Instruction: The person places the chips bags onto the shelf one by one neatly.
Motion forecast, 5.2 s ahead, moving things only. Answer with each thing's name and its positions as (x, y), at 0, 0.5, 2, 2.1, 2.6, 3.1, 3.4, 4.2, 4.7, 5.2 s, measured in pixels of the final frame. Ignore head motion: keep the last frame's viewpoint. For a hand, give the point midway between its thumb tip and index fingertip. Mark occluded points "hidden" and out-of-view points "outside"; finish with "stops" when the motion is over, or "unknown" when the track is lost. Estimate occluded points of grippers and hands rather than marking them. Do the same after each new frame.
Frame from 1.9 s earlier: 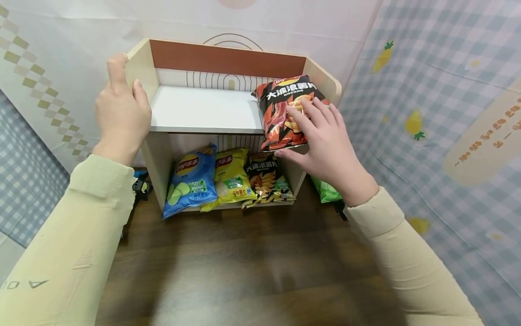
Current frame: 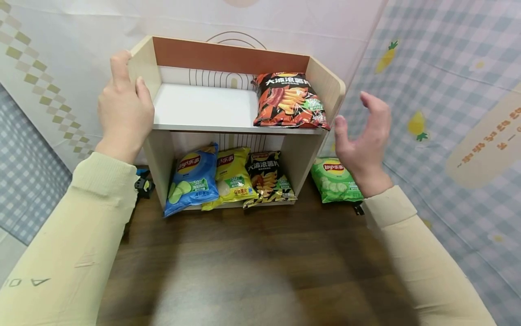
green Lay's chips bag: (336, 179) (336, 179) (330, 186) (331, 187) (332, 188) (332, 190) (332, 191) (338, 191) (347, 167) (370, 154)
right hand: (351, 106) (350, 138) (329, 189) (330, 194) (344, 187) (344, 191) (343, 193) (347, 193) (356, 172) (379, 164)

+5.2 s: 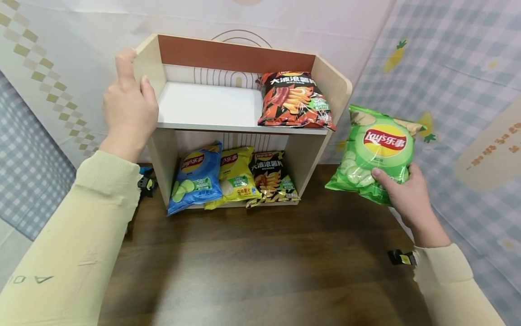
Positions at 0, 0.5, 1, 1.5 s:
green Lay's chips bag: (376, 155) (402, 134) (375, 128) (329, 121)
right hand: (385, 165) (406, 154) (379, 145) (338, 140)

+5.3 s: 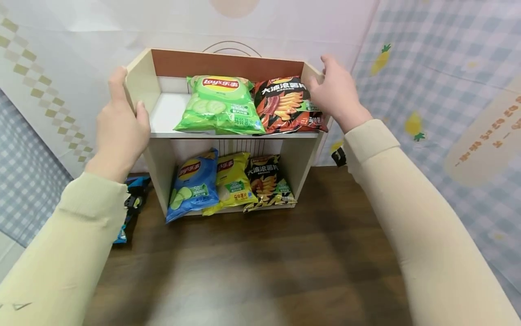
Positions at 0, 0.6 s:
left hand: (136, 86) (128, 176)
right hand: (319, 63) (318, 85)

